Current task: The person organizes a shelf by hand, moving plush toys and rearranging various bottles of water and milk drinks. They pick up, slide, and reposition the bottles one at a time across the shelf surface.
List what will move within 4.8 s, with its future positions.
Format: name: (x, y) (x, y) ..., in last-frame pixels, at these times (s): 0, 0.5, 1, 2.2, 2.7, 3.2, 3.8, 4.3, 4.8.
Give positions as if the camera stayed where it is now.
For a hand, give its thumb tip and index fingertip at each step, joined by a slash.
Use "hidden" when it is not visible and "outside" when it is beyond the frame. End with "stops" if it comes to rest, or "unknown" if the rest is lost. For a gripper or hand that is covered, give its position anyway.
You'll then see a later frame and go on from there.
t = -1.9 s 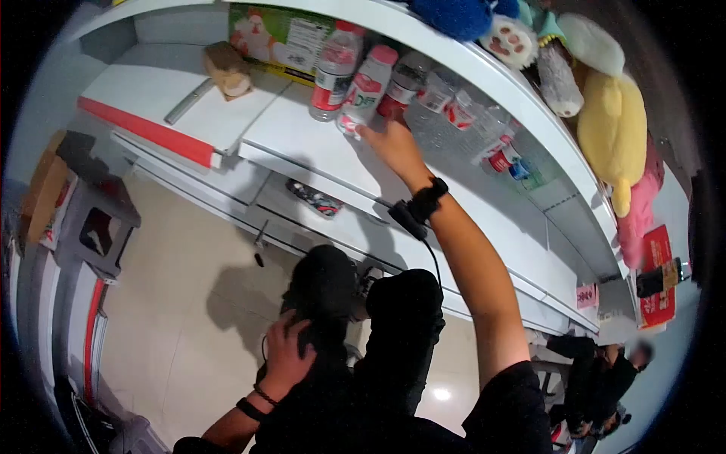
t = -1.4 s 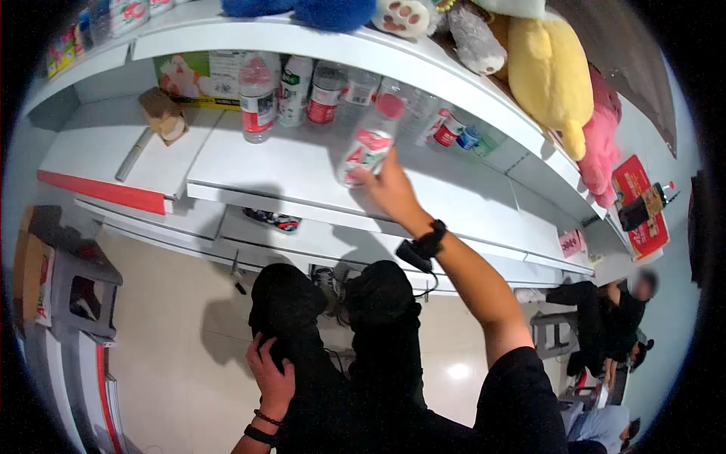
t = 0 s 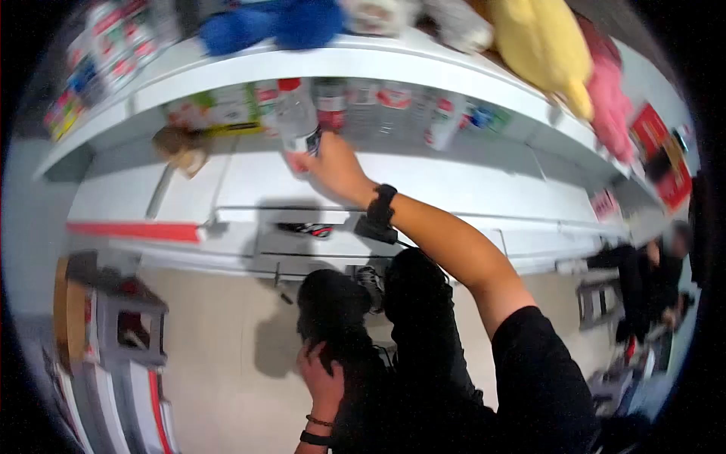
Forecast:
red-label water bottle with red cap: (297, 120) (486, 131) (473, 124) stops
pale green bottle with green cap: (497, 119) (497, 119) (497, 119) (497, 119) (497, 119) (497, 119) (507, 107) (501, 121) (494, 131)
left hand: (335, 364)/(321, 346) (350, 360)/(339, 341) (354, 361)/(344, 341) outside/(598, 399) (352, 305)/(335, 279) (334, 306)/(316, 282) (334, 300)/(317, 277) (337, 303)/(320, 280) (339, 307)/(319, 284)
right hand: (299, 155)/(319, 151) (476, 141)/(498, 136) (472, 186)/(472, 176) (469, 187)/(470, 173) (470, 187)/(471, 174) (476, 173)/(476, 163) (490, 114)/(509, 110) (487, 129)/(507, 125) (481, 178)/(481, 170)

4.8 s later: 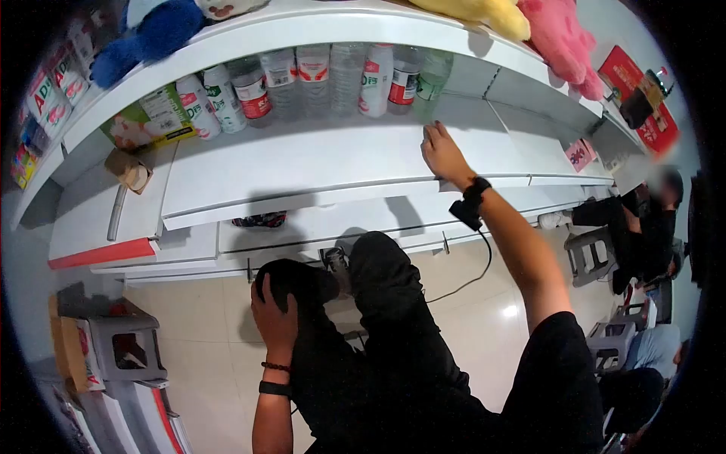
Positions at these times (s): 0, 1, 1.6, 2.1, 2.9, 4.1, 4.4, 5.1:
white AD milk bottle with pink cap: (197, 108) (197, 108) (197, 108) (192, 120) (318, 105) (223, 111) stops
blue-label water bottle with blue cap: hidden hidden hidden hidden hidden (202, 99) (199, 104) (202, 158)
left hand: (290, 297)/(266, 276) (285, 296)/(260, 277) (220, 160)/(214, 156) (206, 126)/(183, 126) (324, 135)/(305, 126) (185, 68)/(182, 58) (189, 75)/(178, 65) (194, 110)/(178, 114)

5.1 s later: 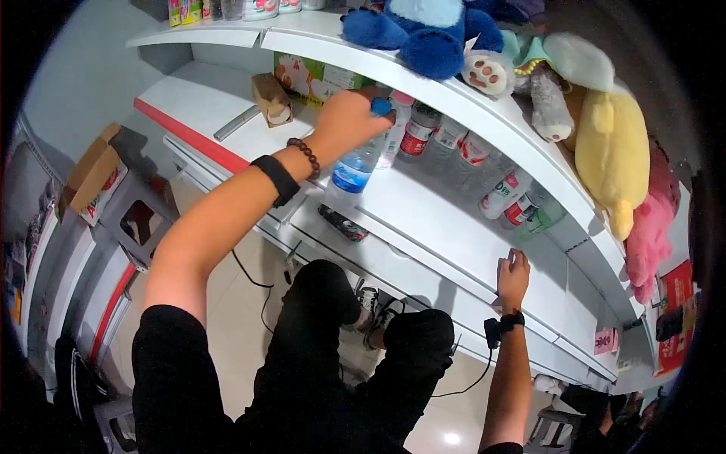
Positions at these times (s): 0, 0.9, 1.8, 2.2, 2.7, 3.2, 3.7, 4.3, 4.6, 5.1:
white AD milk bottle with pink cap: (505, 193) (505, 193) (505, 193) (505, 193) (505, 193) (500, 190) (465, 198) (405, 152) stops
blue-label water bottle with blue cap: (360, 153) (370, 137) stops
unlabeled clear bottle with red cap: (485, 174) (485, 174) (485, 174) (485, 174) (485, 174) (485, 174) (485, 174) (492, 173) (496, 173) (475, 192)
left hand: (393, 120)/(374, 109) (429, 98)/(428, 79) (404, 95)/(407, 76) (355, 81)/(352, 70) (329, 145)/(320, 152) (326, 145)/(323, 152) stops
right hand: (507, 261)/(514, 251) (512, 263)/(520, 254) (512, 263)/(519, 256) (513, 263)/(520, 256) (507, 261)/(514, 256) (511, 181)/(534, 160) (492, 176)/(513, 161) (471, 148)/(486, 129) (502, 168)/(517, 150) (477, 157)/(491, 144)

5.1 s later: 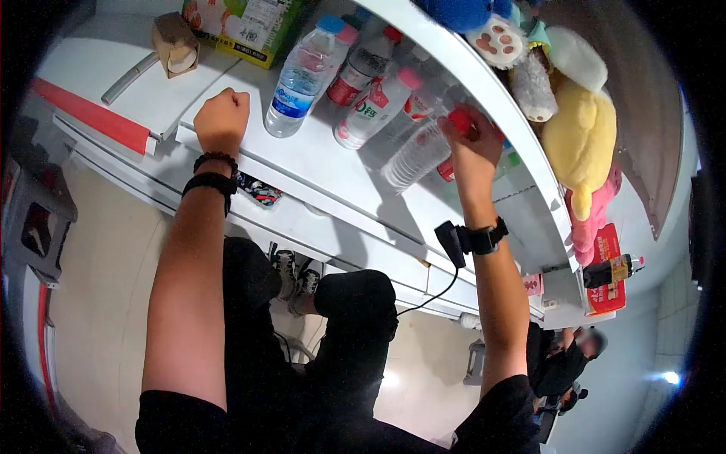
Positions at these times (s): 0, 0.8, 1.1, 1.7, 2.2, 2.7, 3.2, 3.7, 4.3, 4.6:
red-label water bottle with red cap: (447, 169) (447, 169) (464, 159) (415, 205) (341, 112) (343, 87) (343, 79) stops
unlabeled clear bottle with red cap: (422, 152) (376, 123) stops
white-capped water bottle with red and white label: (413, 113) hidden hidden hidden hidden hidden hidden hidden (435, 114) (433, 159)
right hand: (441, 119)/(456, 106) (471, 136)/(481, 116) (482, 150)/(499, 136) (457, 174)/(463, 166) (367, 89)/(389, 80) (365, 69)/(378, 57) (377, 105)/(374, 89) (425, 104)/(445, 79) (441, 109)/(461, 84) (442, 156)/(454, 145)

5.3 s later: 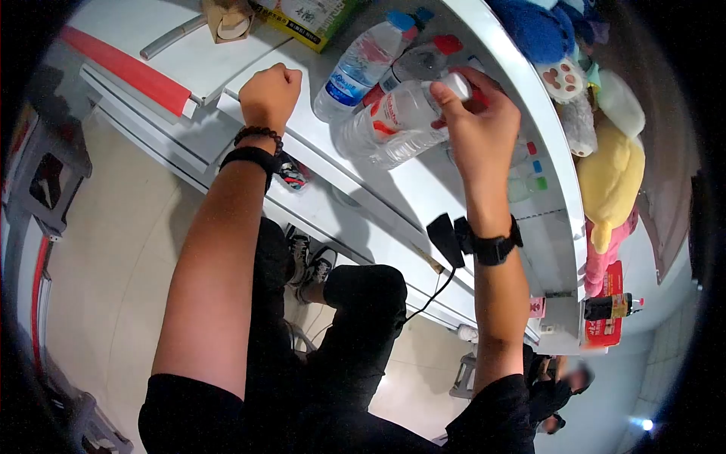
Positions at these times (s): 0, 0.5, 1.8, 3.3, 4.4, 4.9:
pale green bottle with green cap: (525, 187) (525, 187) (517, 204) (453, 125) hidden hidden
white-capped water bottle with red and white label: (397, 116) (396, 98) stops
white AD milk bottle with pink cap: (497, 150) (497, 150) (497, 150) (496, 167) (448, 140) (448, 140)
right hand: (435, 87)/(449, 75) (414, 106)/(430, 73) (524, 192)/(531, 189) (499, 160)/(500, 157) (509, 155)/(512, 154) (521, 170)/(527, 166)

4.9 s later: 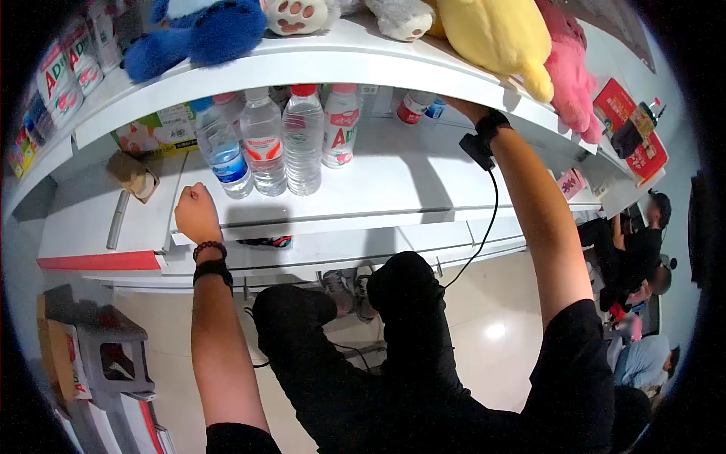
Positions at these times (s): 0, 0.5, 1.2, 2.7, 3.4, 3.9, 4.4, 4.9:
blue-label water bottle with blue cap: (221, 149) (221, 149) (221, 149) (221, 149) (221, 149) (221, 149) (223, 152) (183, 164)
red-label water bottle with red cap: (413, 108) (376, 130) (342, 140) stops
blue-label water bottle with blue cap: (434, 109) (425, 108) (412, 108) (375, 108) stops
left hand: (195, 186)/(198, 197) (193, 187)/(197, 195) (194, 187)/(198, 196) (197, 185)/(199, 196) (201, 185)/(202, 196) (202, 185)/(201, 195) (240, 194)/(215, 177) (216, 193)/(188, 194)
right hand: (433, 85)/(437, 75) (372, 106)/(377, 87) (415, 84)/(421, 76) (399, 89)/(399, 78) (483, 170)/(485, 166) (485, 171)/(486, 168) (485, 172)/(486, 169) (478, 172)/(481, 166)

